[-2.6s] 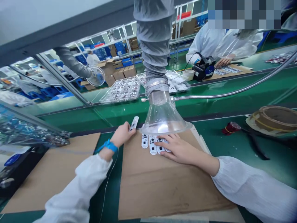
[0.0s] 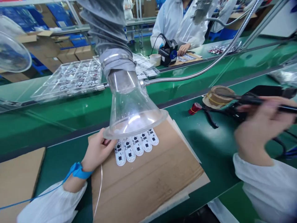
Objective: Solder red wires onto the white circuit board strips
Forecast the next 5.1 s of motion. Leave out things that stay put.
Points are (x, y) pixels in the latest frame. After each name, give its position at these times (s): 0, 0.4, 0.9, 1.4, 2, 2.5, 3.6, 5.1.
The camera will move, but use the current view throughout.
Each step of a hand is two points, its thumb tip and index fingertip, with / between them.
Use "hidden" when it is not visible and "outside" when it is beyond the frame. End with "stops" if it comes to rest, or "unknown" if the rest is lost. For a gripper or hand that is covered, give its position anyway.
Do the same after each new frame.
black soldering iron: hidden (182, 115) (180, 121) (180, 123) (178, 124) (176, 126) (173, 131) (167, 131)
thin silver solder wire: (102, 173) (106, 165) (107, 162) (108, 163) (106, 162) (106, 162) (103, 163) (97, 163)
left hand: (116, 136)/(105, 144) (117, 133)/(114, 135) (117, 133)/(114, 135) (119, 136)/(118, 136) (118, 135)/(118, 133) (119, 136)/(120, 134) (118, 136)/(116, 137) (113, 134)/(109, 137)

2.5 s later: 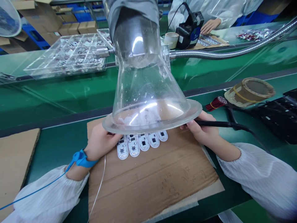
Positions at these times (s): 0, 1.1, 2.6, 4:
black soldering iron: (197, 123) (191, 128) (186, 127) (173, 133)
left hand: (123, 126)/(124, 124) (122, 126)/(119, 127) (116, 123)/(111, 127) (117, 124)/(113, 131)
right hand: (186, 119)/(183, 121) (180, 124)/(178, 126) (179, 123)/(176, 125) (164, 131)/(162, 129)

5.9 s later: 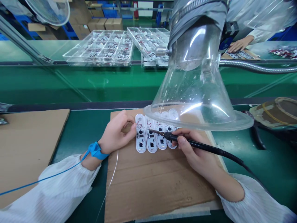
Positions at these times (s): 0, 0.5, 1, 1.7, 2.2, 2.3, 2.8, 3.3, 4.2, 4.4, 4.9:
black soldering iron: (187, 141) (185, 143) (178, 141) (178, 140) (173, 141) (173, 141) (176, 144) (203, 168) (234, 162) (231, 164) (230, 165)
thin silver solder wire: (118, 156) (112, 158) (108, 159) (108, 159) (108, 160) (108, 160) (109, 158) (179, 157) (128, 161) stops
left hand: (134, 123)/(134, 126) (126, 123)/(126, 126) (126, 124)/(126, 126) (125, 124)/(124, 127) (128, 126)/(126, 130) (128, 126)/(127, 130) (121, 122)/(120, 123) (182, 160)/(183, 164) (145, 132)/(140, 137) stops
right hand: (178, 136)/(173, 135) (173, 140)/(171, 138) (167, 137)/(165, 135) (170, 135)/(166, 134) (162, 140)/(160, 136) (162, 140)/(160, 135) (165, 139)/(162, 137) (189, 160)/(181, 161) (227, 159)/(225, 157) (225, 159)/(221, 159) (223, 158)/(220, 157)

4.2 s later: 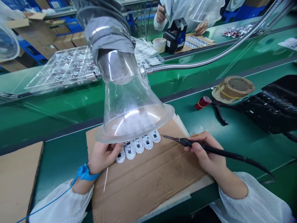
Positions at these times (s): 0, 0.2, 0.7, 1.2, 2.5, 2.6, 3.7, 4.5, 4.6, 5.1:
black soldering iron: (196, 144) (195, 147) (194, 148) (192, 147) (186, 151) (185, 151) (182, 154) stops
thin silver solder wire: (107, 173) (107, 173) (107, 174) (106, 174) (101, 179) (101, 179) (101, 180) (101, 180) (98, 182) (97, 182)
left hand: (120, 140)/(117, 147) (120, 140)/(118, 146) (122, 140)/(120, 145) (122, 139)/(119, 145) (116, 143)/(117, 146) (117, 143)/(118, 146) (119, 144)/(119, 147) (119, 145)/(119, 148) (116, 145)/(116, 148) (115, 146)/(115, 149)
right hand: (190, 143)/(190, 142) (189, 144)/(188, 145) (188, 143)/(187, 143) (187, 145)/(186, 143) (179, 149)/(179, 147) (180, 149)/(179, 148) (175, 153)/(175, 150) (173, 156)/(173, 151) (177, 154)/(176, 150) (175, 151)/(175, 151)

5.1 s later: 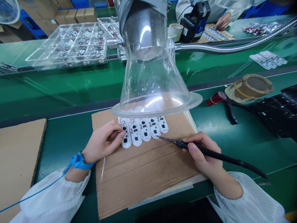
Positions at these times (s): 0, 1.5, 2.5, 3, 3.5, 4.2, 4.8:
black soldering iron: (191, 147) (183, 149) (179, 150) (174, 152) stops
thin silver solder wire: (104, 164) (104, 165) (103, 165) (97, 170) stops
left hand: (123, 131)/(122, 134) (124, 132)/(123, 135) (124, 132)/(124, 135) (118, 137)/(117, 140) stops
right hand: (185, 143)/(184, 143) (175, 147)/(175, 144) (171, 150)/(171, 145) (169, 151)/(167, 146) (169, 149)/(167, 146) (169, 149)/(167, 147) (166, 152)/(165, 146)

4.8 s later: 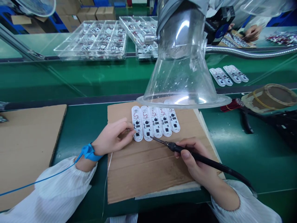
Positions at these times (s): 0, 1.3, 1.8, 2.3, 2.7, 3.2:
black soldering iron: (185, 151) (174, 150) (173, 151) (172, 151) (171, 153) (231, 142)
thin silver solder wire: (111, 159) (105, 159) (105, 160) (105, 160) (104, 160) (108, 122)
left hand: (134, 131)/(132, 133) (127, 131)/(126, 133) (128, 131)/(127, 135) (127, 132)/(126, 135) (127, 132)/(126, 136) (106, 121)/(106, 126)
right hand: (179, 151)/(177, 146) (168, 149)/(166, 145) (165, 150)/(164, 146) (164, 151)/(163, 144) (161, 156)/(161, 146) (211, 139)/(207, 135)

